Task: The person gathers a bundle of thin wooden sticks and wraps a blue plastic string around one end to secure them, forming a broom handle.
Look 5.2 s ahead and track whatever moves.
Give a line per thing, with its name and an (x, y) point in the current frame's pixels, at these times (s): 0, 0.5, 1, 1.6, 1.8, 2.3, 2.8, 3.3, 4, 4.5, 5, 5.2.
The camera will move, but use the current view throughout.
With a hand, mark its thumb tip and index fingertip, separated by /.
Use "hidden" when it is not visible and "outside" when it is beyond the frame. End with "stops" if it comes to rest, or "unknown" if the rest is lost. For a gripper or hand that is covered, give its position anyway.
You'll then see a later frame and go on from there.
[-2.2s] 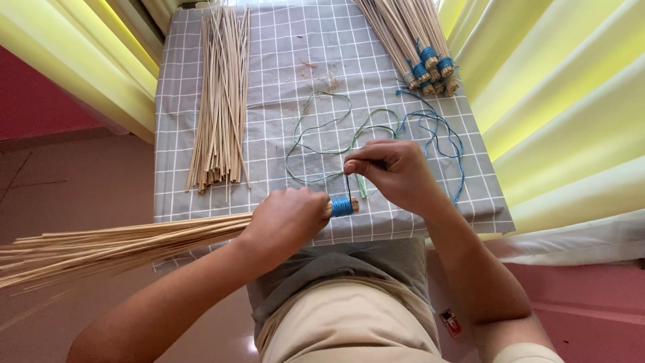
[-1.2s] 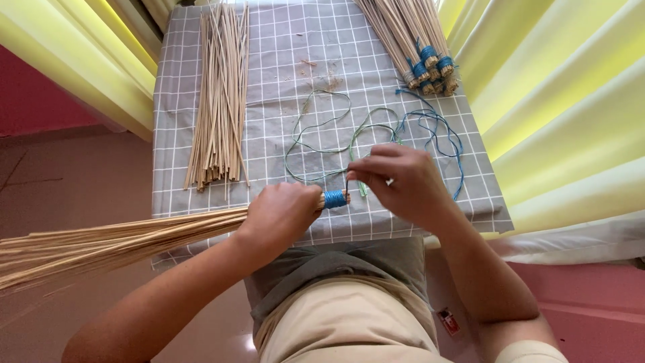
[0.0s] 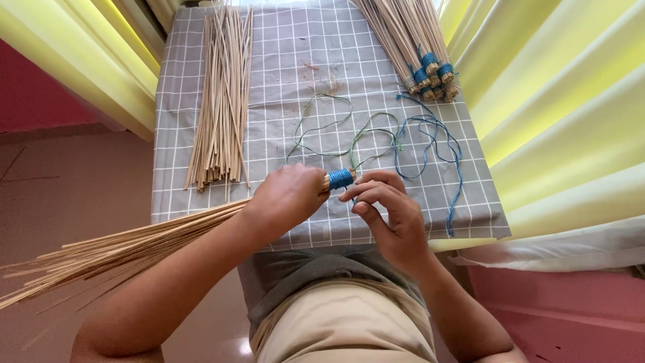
bundle of thin wooden sticks: (181, 228) (192, 222) (189, 229) (189, 231) (187, 234) (181, 211) (184, 214) (180, 206) (184, 207) (190, 219) (175, 206) (186, 218)
blue plastic string: (341, 179) (329, 182) (328, 183) (336, 193) (339, 197) (328, 179) (340, 196) (329, 176) (336, 183) (351, 207) (328, 176) (346, 201)
left hand: (324, 195)/(316, 197) (322, 201)/(311, 201) (322, 205)/(310, 210) (328, 219)/(316, 223) (330, 225)/(321, 227) (325, 191)/(311, 196) (324, 203)/(316, 208) (320, 184)/(313, 183) (327, 194)/(320, 194) (333, 216)/(331, 213) (313, 186)/(306, 189) (330, 209)/(327, 206)
right hand: (358, 200)/(348, 209) (351, 173)/(339, 145) (348, 187)/(337, 186) (355, 183)/(331, 146) (339, 181)/(335, 185) (333, 188)/(332, 194) (346, 170)/(341, 171) (335, 200)/(331, 203) (343, 192)/(343, 199) (351, 185)/(348, 180) (347, 213)/(346, 204) (349, 177)/(346, 174)

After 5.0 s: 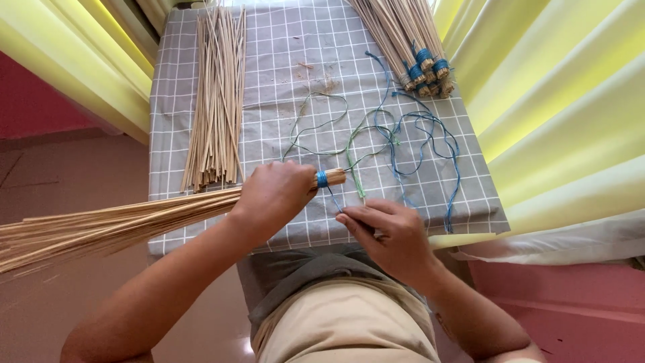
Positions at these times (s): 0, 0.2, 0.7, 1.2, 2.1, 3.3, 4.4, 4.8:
bundle of thin wooden sticks: (169, 214) (181, 225) (177, 214) (184, 227) (187, 227) (181, 229) (181, 228) (172, 229)
blue plastic string: (322, 179) (341, 204) (328, 177) (346, 209) (340, 194) (344, 206) (334, 189) (334, 196)
left hand: (308, 189)/(302, 192) (326, 211)/(323, 209) (315, 185)/(314, 186) (329, 215)/(327, 209) (330, 208)/(321, 206) (325, 217)/(321, 214) (322, 199)/(316, 203) (318, 207)/(312, 207)
right hand: (342, 216)/(341, 207) (343, 179)/(340, 177) (342, 199)/(335, 193) (346, 183)/(340, 182) (352, 197)/(345, 199) (347, 181)/(345, 178) (352, 188)/(343, 193) (361, 206)/(358, 205)

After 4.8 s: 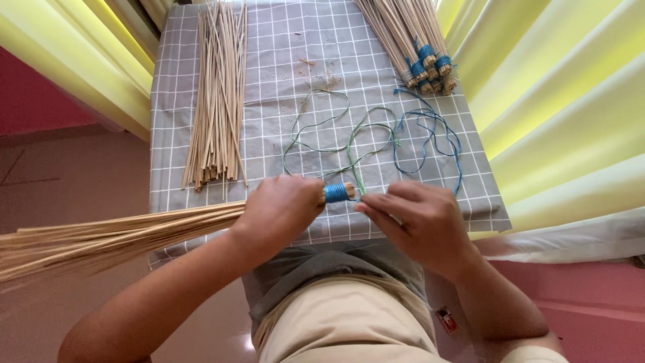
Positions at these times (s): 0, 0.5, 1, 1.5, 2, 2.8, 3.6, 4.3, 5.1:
bundle of thin wooden sticks: (173, 225) (181, 223) (165, 219) (193, 240) (176, 226) (186, 233) (192, 228) (205, 233) (250, 259)
blue plastic string: (336, 193) (335, 178) (324, 168) (360, 222) (329, 167) (353, 207) (355, 210) (371, 232) (341, 177)
left hand: (319, 204)/(313, 204) (320, 192)/(316, 194) (304, 178)/(296, 186) (338, 230)/(331, 232) (317, 190)/(304, 192) (329, 212)/(319, 212) (365, 215)/(331, 217) (374, 220)/(335, 248) (336, 153)/(319, 204)
right hand: (363, 203)/(360, 202) (353, 202)/(347, 202) (369, 232)/(367, 222) (354, 169)/(350, 174) (348, 212)/(345, 209) (346, 178)/(341, 187) (367, 170)/(355, 163) (361, 210)/(352, 209) (357, 188)/(353, 183)

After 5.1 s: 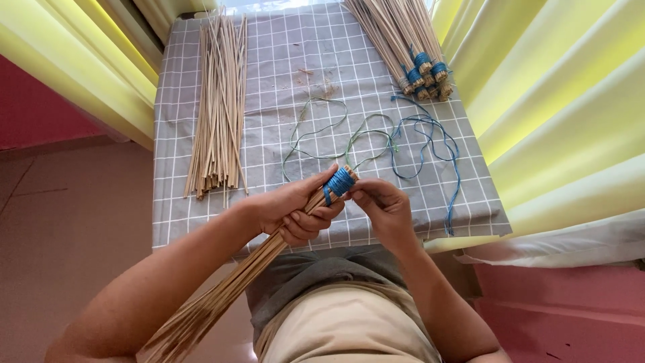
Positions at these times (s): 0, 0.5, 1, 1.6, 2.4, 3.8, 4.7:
bundle of thin wooden sticks: (250, 265) (265, 272) (267, 273) (230, 275) (221, 255) (212, 206) (212, 213)
blue plastic string: (340, 184) (341, 187) (340, 191) (344, 220) (334, 222) (346, 193) (346, 195)
left hand: (333, 160)/(317, 210) (333, 164)/(321, 217) (332, 172)/(318, 219) (341, 201)/(322, 238) (333, 217)/(307, 240) (334, 187)/(335, 182) (336, 191)/(336, 189)
right hand: (355, 194)/(351, 189) (358, 203)/(357, 189) (358, 200)/(357, 202) (352, 228)/(352, 234) (340, 234)/(334, 237) (353, 184)/(357, 187) (351, 184)/(355, 187)

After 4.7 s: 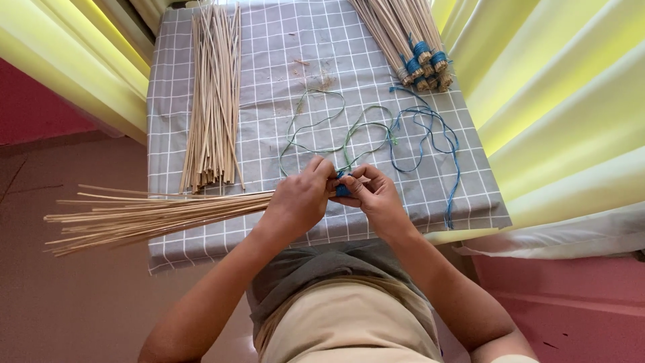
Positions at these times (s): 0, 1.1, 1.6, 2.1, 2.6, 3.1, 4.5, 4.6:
bundle of thin wooden sticks: (205, 210) (224, 219) (225, 220) stops
right hand: (346, 177)/(350, 180) (348, 176)/(341, 172) (345, 173)/(339, 172) (345, 174)/(341, 174) (340, 180)/(338, 174) (341, 180)/(343, 174) (352, 174)/(351, 170) (350, 178)/(348, 167)

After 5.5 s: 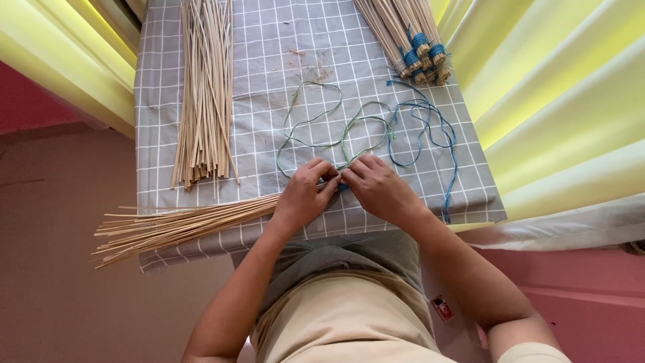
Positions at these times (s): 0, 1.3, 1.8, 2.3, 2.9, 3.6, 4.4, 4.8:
left hand: (338, 181)/(336, 179) (334, 164)/(337, 149) (338, 177)/(331, 178) (342, 177)/(334, 179) (341, 174)/(334, 178) (341, 174)/(339, 177) (339, 180)/(337, 178) (339, 181)/(337, 179)
right hand: (347, 183)/(343, 179) (349, 188)/(344, 184) (349, 188)/(344, 183) (345, 186)/(349, 185) (346, 191)/(344, 186) (348, 176)/(346, 171) (360, 166)/(360, 164) (349, 181)/(346, 177)

